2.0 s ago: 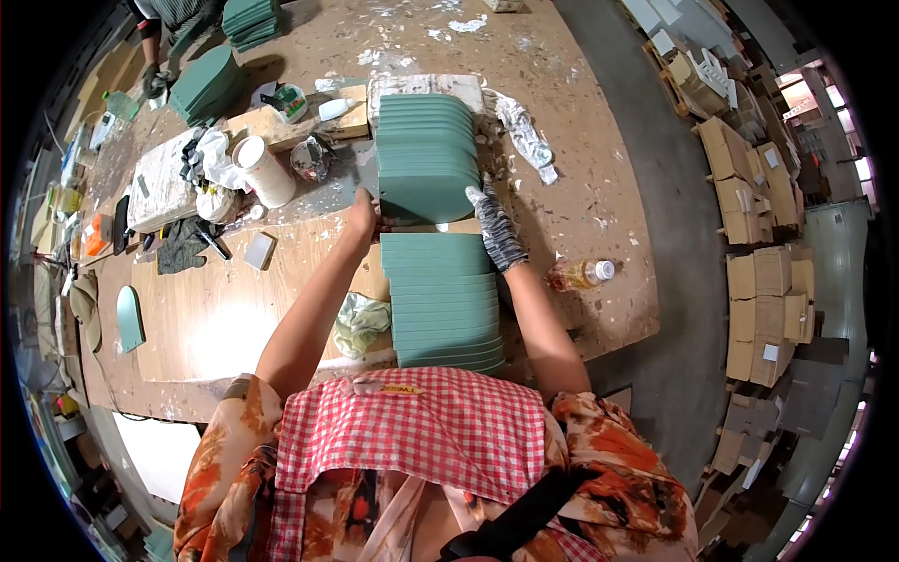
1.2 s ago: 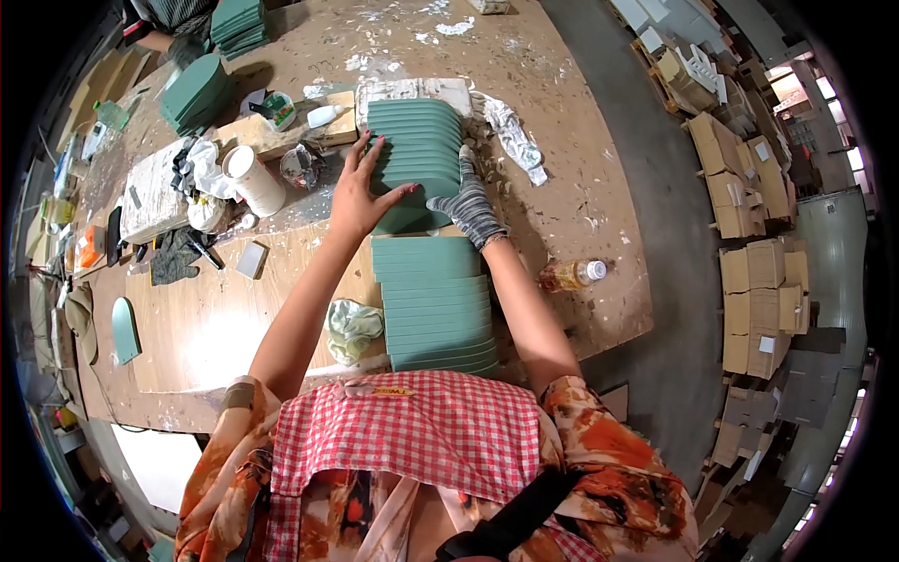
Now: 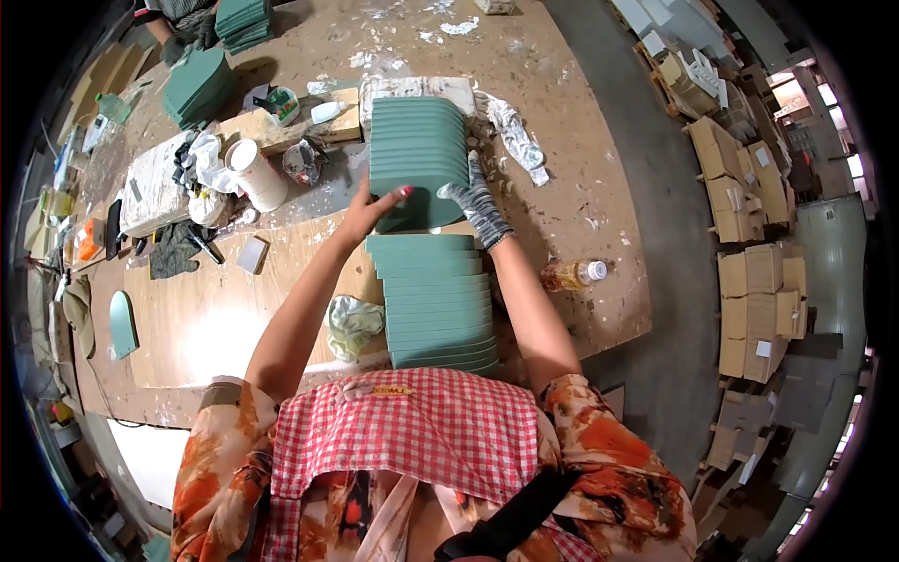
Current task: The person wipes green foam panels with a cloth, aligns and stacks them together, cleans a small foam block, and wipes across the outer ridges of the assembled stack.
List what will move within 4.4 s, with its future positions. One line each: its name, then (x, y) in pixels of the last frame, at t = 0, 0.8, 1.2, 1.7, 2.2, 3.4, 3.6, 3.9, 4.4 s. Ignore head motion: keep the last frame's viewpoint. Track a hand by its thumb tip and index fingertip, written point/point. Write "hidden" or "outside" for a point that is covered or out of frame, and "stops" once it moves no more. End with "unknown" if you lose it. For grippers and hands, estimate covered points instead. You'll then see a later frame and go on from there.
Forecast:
small bunch of green foam panels: (424, 254) (424, 254) (424, 254) (428, 259) (425, 231) (426, 252) (426, 225) (421, 227) (430, 227)
left hand: (400, 188)/(387, 166) (388, 175)/(383, 166) (377, 214)/(344, 175) (386, 290)/(384, 232) (380, 243)/(375, 205) (376, 223)/(381, 254) (368, 209)/(379, 244) (364, 201)/(359, 199) (412, 222)/(389, 189)
right hand: (437, 194)/(475, 147) (448, 171)/(468, 152) (472, 201)/(505, 171) (457, 268)/(463, 229) (448, 263)/(463, 206) (467, 216)/(462, 234) (481, 202)/(473, 220) (466, 208)/(468, 216) (440, 230)/(482, 185)

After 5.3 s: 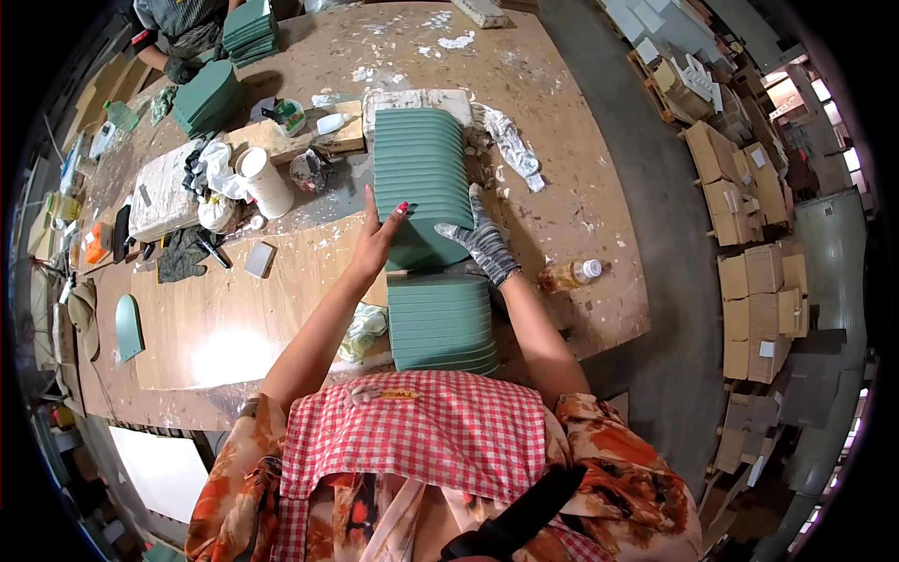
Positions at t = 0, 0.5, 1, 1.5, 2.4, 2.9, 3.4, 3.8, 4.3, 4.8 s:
small bunch of green foam panels: (437, 295) (437, 295) (438, 285) (437, 288) (426, 278) (421, 299) (424, 272) (428, 263) stops
left hand: (400, 207)/(368, 189) (386, 269)/(365, 217) (402, 297)/(400, 259) (409, 317)/(399, 255) (373, 270)/(369, 245) (370, 277)/(381, 296) (365, 257)/(383, 280) (366, 253)/(387, 266) (396, 289)/(379, 243) (410, 282)/(367, 233)
right hand: (436, 235)/(474, 188) (496, 241)/(528, 195) (468, 301)/(468, 258) (470, 320)/(470, 258) (477, 269)/(463, 257) (466, 264)/(470, 275) (480, 252)/(471, 275) (472, 272)/(475, 256) (445, 282)/(483, 241) (448, 281)/(485, 236)

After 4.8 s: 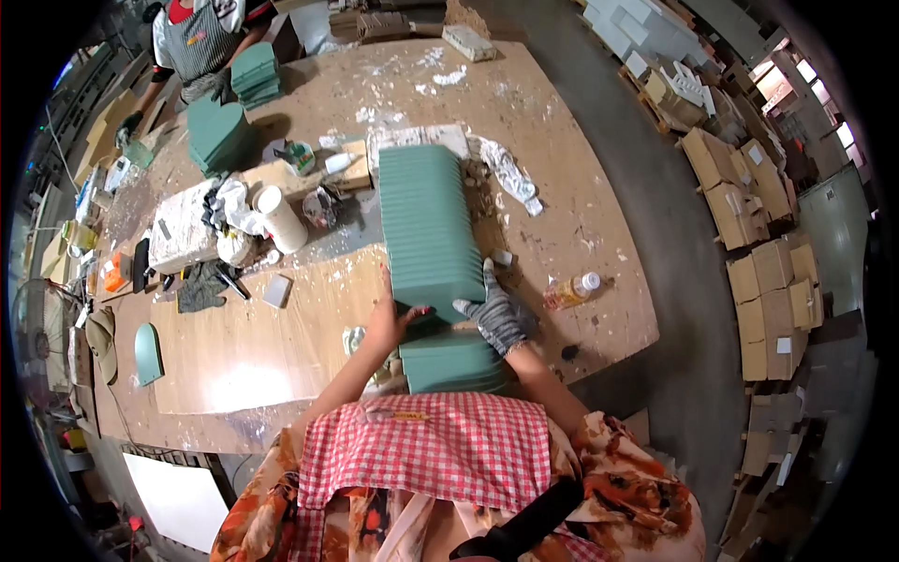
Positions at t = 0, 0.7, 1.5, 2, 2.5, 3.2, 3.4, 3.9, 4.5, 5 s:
thick bunch of green foam panels: (451, 364) (451, 364) (451, 364) (451, 364) (451, 364) (449, 361) (449, 360) (447, 360) (450, 361) (443, 336)
left hand: (421, 310)/(379, 265) (429, 302)/(384, 248) (394, 256)/(382, 241) (413, 367)/(412, 316) (409, 399)/(399, 335) (418, 369)/(399, 325) (422, 374)/(406, 328) (414, 381)/(401, 327) (400, 392)/(402, 330) (412, 379)/(395, 320)
right hand: (457, 308)/(491, 264) (444, 305)/(481, 241) (456, 255)/(458, 236) (494, 305)/(493, 289) (505, 362)/(488, 328) (482, 372)/(489, 320) (475, 360)/(479, 321) (471, 363)/(466, 326) (466, 361)/(453, 330) (478, 368)/(488, 313)

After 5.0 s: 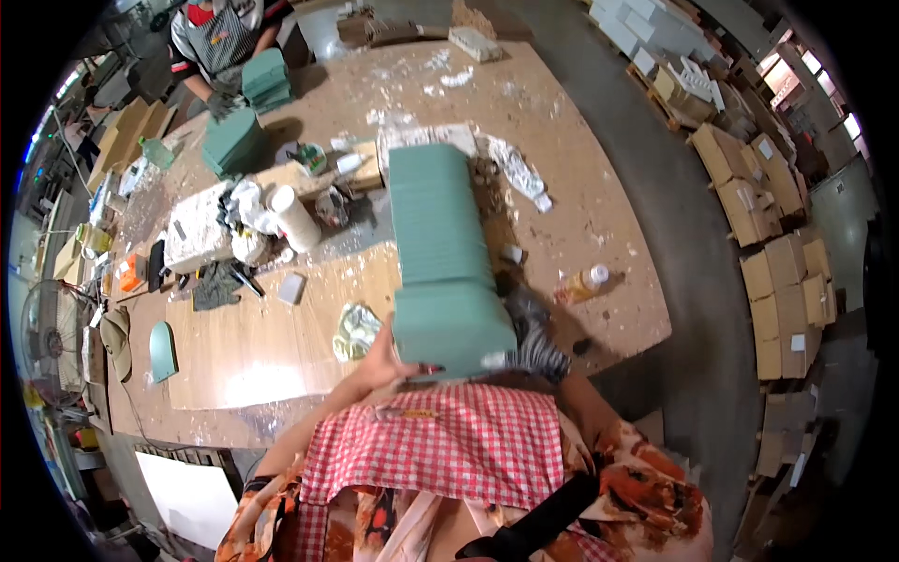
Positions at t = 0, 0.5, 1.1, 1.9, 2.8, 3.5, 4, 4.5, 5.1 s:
thick bunch of green foam panels: (452, 330) (446, 350) (451, 318) stops
left hand: (422, 374)/(405, 316) (405, 343)/(423, 352) (398, 308)/(418, 357) (407, 288)/(389, 283) (391, 285)/(390, 274) (406, 202)/(406, 198) (400, 202)/(393, 211) (398, 203)/(395, 218) (398, 185)/(403, 189)
right hand: (487, 361)/(496, 306) (491, 337)/(477, 325) (505, 290)/(502, 308) (498, 291)/(505, 268) (488, 272)/(493, 249) (461, 193)/(458, 206) (459, 195)/(464, 207) (456, 191)/(472, 205) (454, 171)/(476, 172)

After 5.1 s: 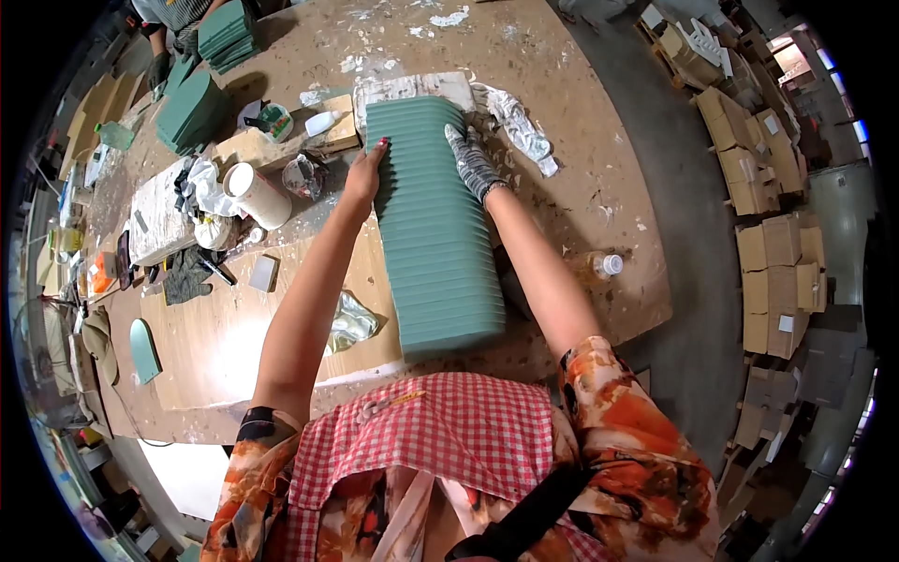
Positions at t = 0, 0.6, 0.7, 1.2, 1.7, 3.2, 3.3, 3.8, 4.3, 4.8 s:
crumpled pale green cloth: (351, 322) (351, 322) (351, 322) (334, 324) (429, 295) (399, 326) (425, 325) (508, 298) (448, 291) (506, 240)
left hand: (380, 145)/(387, 149) (344, 310)/(333, 283) (322, 317)/(309, 295) (344, 318)/(335, 302) (398, 282)/(407, 259) (416, 315)/(405, 282) (421, 320)/(408, 277) (437, 324)/(384, 268) (433, 324)/(397, 273) (447, 316)/(386, 258)
right hand: (447, 129)/(472, 128) (426, 282)/(459, 227) (440, 295)/(469, 240) (356, 376)/(335, 331) (406, 306)/(407, 251) (396, 333)/(368, 311) (414, 324)/(386, 301) (516, 295)/(518, 262) (436, 295)/(423, 259) (513, 236)/(506, 213)

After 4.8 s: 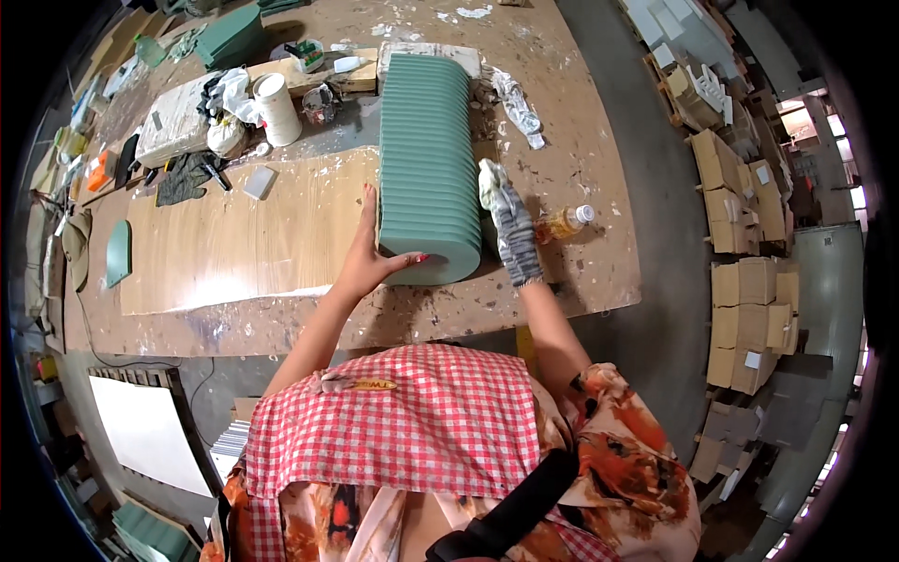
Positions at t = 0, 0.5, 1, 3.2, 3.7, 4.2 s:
crumpled pale green cloth: (490, 185) (358, 171) (501, 171) (479, 94) (442, 117) (486, 139)
left hand: (417, 257)/(371, 189) (411, 255)/(393, 206) (432, 250)/(393, 181) (421, 262)/(381, 193) stops
right hand: (497, 194)/(494, 173) (359, 197)/(354, 167) (497, 176)/(499, 158) (482, 96)/(472, 84) (445, 128)/(441, 108) (482, 144)/(482, 146)

